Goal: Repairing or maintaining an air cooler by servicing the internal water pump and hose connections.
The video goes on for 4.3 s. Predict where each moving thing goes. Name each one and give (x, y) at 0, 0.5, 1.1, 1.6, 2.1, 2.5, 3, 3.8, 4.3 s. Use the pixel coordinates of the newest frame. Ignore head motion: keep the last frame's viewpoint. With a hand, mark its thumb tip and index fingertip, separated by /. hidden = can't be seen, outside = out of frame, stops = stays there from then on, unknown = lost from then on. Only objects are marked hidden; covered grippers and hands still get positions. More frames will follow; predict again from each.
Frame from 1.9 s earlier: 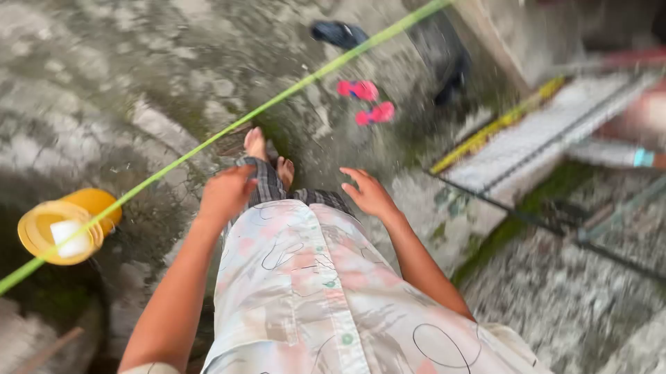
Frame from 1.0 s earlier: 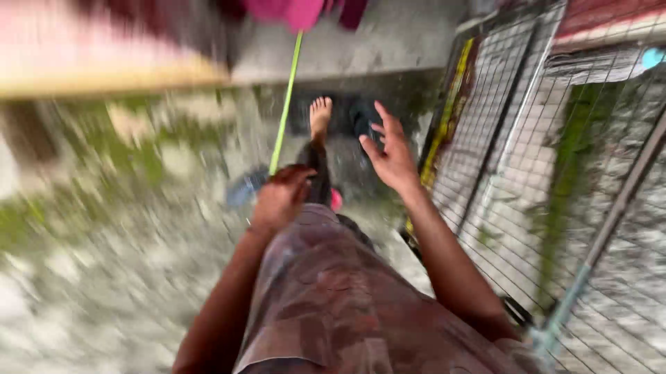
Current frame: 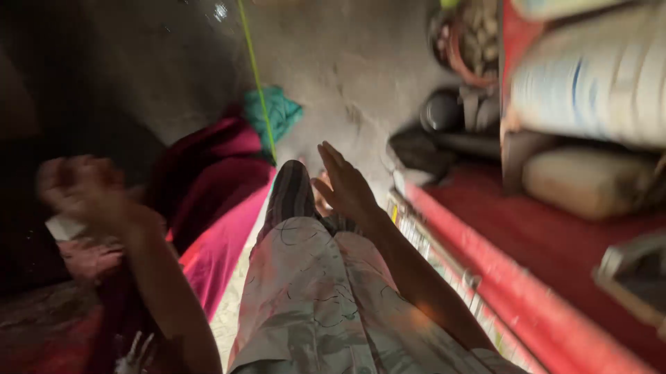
left hand: (79, 166)/(52, 163) outside unknown
right hand: (313, 184)/(321, 147) outside unknown

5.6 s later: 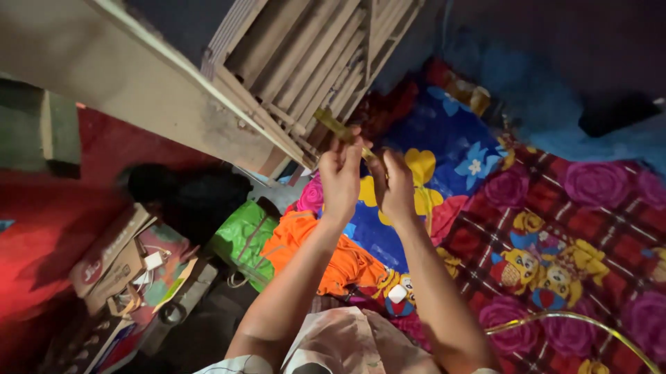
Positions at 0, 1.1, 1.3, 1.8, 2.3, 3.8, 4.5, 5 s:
orange cloth: (328, 258) (328, 258) (328, 258) (316, 261) (404, 320) (482, 254) (572, 197) (565, 187)
small white case: (396, 294) (396, 294) (396, 294) (396, 294) hidden (506, 202) (546, 153) hidden
long yellow-green hose: (364, 153) (379, 147) (432, 209) stops
left hand: (356, 142)/(360, 130) (353, 163)/(339, 146) (349, 182)/(330, 162) (346, 287)/(346, 241) (400, 320)/(409, 304) (501, 211)/(508, 194) (514, 219)/(519, 197) (415, 233)/(390, 245)
right hand: (371, 157)/(376, 160) (362, 154)/(373, 125) (354, 162)/(368, 132) (362, 268)/(364, 246) (422, 297)/(405, 301) (437, 265)/(483, 263) (549, 211)/(582, 206) (410, 268)/(408, 236)

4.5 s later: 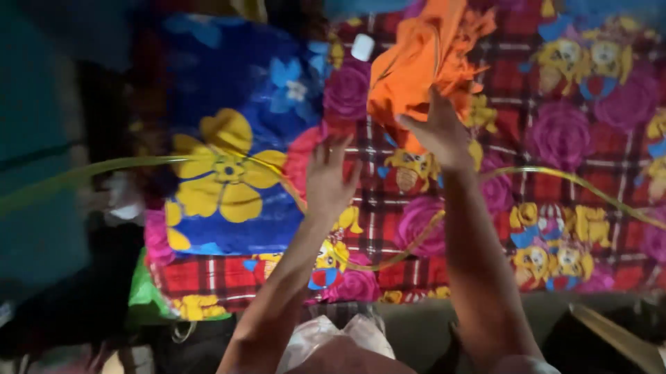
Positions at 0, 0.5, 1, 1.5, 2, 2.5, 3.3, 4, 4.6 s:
green tote bag: (149, 296) (149, 296) (149, 296) (149, 296) (185, 271) (178, 263) (89, 294) (75, 280) (3, 304)
orange cloth: (429, 71) (416, 57) stops
left hand: (359, 162)/(347, 135) outside outside (154, 346)/(152, 343) (200, 301)/(201, 309) (195, 292)/(195, 302) (106, 318)/(101, 310) outside outside
right hand: (401, 118)/(433, 86) (212, 371)/(198, 321) outside outside (151, 351)/(143, 338) (148, 343)/(143, 332) (98, 303)/(109, 302) (70, 297)/(78, 299) outside

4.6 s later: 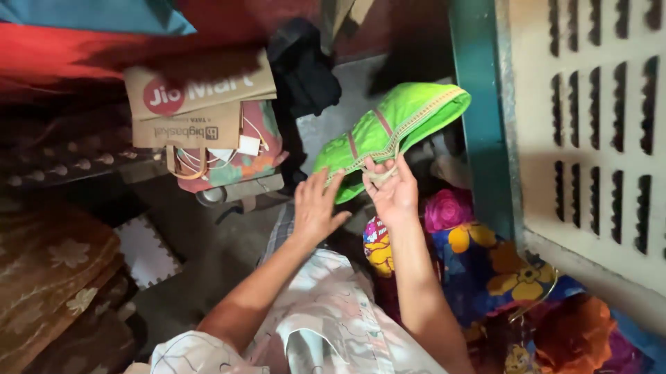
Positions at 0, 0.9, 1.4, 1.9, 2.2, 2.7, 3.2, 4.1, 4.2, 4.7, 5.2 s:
green tote bag: (387, 135) (343, 180) (420, 247) outside outside outside outside outside outside outside outside
left hand: (353, 215)/(345, 168) (262, 186)/(288, 171) (336, 207)/(361, 179) outside outside outside outside outside outside outside outside
right hand: (402, 152)/(391, 163) (404, 202)/(427, 146) (507, 300)/(513, 282) outside outside outside outside outside outside outside outside

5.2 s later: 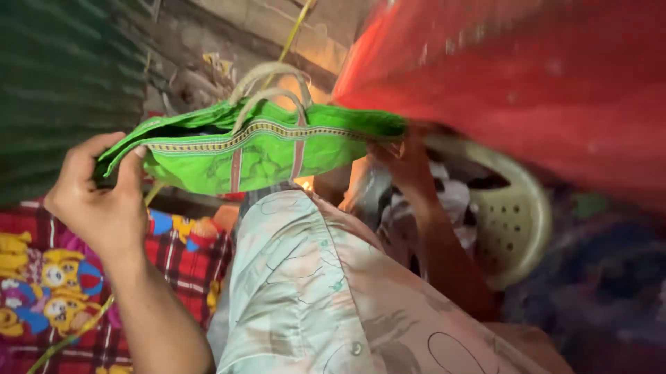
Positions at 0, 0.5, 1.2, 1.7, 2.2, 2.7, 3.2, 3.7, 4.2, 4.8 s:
green tote bag: (260, 149) (302, 138) (404, 72) (435, 115) (486, 114) (634, 21) outside outside outside outside
left hand: (135, 146)/(115, 136) (191, 110)/(178, 95) (340, 74)/(354, 61) (391, 120)/(469, 66) (515, 84)/(517, 66) outside outside outside outside outside
right hand: (374, 144)/(387, 117) (399, 166)/(411, 156) (466, 110)/(558, 39) (433, 117)/(447, 99) (516, 113)/(536, 101) outside outside outside outside outside

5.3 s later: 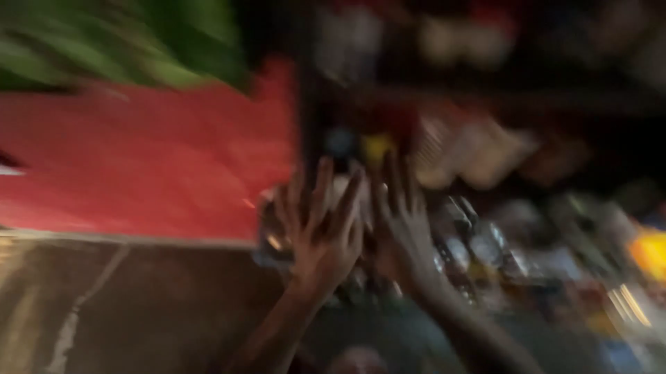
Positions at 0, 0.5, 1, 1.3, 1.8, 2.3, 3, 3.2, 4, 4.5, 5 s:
left hand: (355, 197)/(358, 171) (413, 235)/(422, 197) (474, 144)/(497, 106) (546, 51)/(574, 12) outside outside outside outside outside outside outside
right hand: (366, 201)/(380, 155) (417, 240)/(431, 200) (475, 159)/(503, 120) (541, 66)/(568, 28) outside outside outside outside outside outside outside

